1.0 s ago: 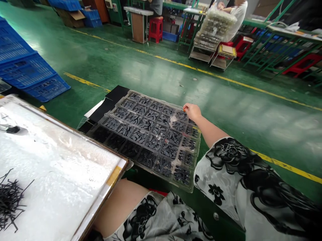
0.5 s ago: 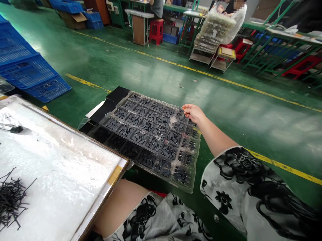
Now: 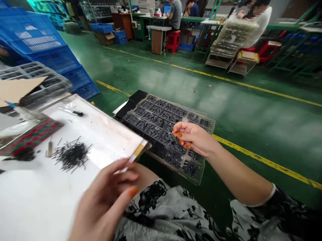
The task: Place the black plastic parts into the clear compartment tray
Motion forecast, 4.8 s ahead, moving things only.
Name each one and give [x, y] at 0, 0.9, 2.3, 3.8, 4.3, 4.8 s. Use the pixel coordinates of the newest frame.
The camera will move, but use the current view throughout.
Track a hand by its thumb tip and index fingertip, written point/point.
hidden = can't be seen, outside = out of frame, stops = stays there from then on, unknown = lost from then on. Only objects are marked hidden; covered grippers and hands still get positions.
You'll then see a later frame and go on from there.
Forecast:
small black plastic part: [175, 133] [158, 178] [162, 175] hidden hidden hidden
left hand: [140, 179]/[127, 154] [155, 176]/[155, 169] [161, 170]/[160, 172] [146, 169]/[146, 167] [146, 172]/[149, 168] [146, 172]/[149, 169]
right hand: [175, 135]/[176, 132] [159, 183]/[160, 174] [192, 113]/[192, 112] [187, 137]/[185, 134] [194, 114]/[195, 114] [191, 113]/[192, 113]

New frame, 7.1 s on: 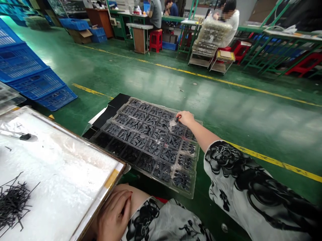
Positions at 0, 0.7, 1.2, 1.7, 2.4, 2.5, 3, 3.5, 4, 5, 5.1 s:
right hand: [178, 118]/[178, 117] [176, 122]/[176, 119] [178, 122]/[175, 121] [178, 114]/[178, 114] [179, 113]/[180, 114] [178, 115]/[179, 116] [179, 118]/[178, 118] [181, 117]/[179, 116] [181, 117]/[178, 117] [188, 114]/[185, 114] [190, 115]/[187, 115]

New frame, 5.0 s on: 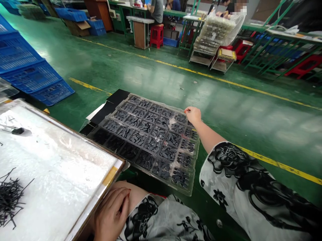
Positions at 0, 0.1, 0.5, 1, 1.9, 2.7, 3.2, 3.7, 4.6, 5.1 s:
small black plastic part: hidden hidden hidden hidden hidden hidden hidden hidden [188, 136] [196, 131]
right hand: [188, 112]/[185, 112] [190, 113]/[187, 113] [185, 121]/[183, 118] [185, 119]/[184, 115] [186, 124]/[188, 120] [188, 120]/[189, 122] [191, 126]/[190, 126] [185, 137]/[185, 129] [185, 136]/[185, 134] [195, 125]/[194, 130]

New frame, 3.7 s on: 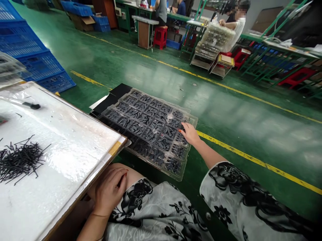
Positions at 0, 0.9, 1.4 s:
small black plastic part: hidden [183, 129] [190, 123]
right hand: [180, 130]/[181, 123] [180, 129]/[181, 128] [190, 118]/[188, 122]

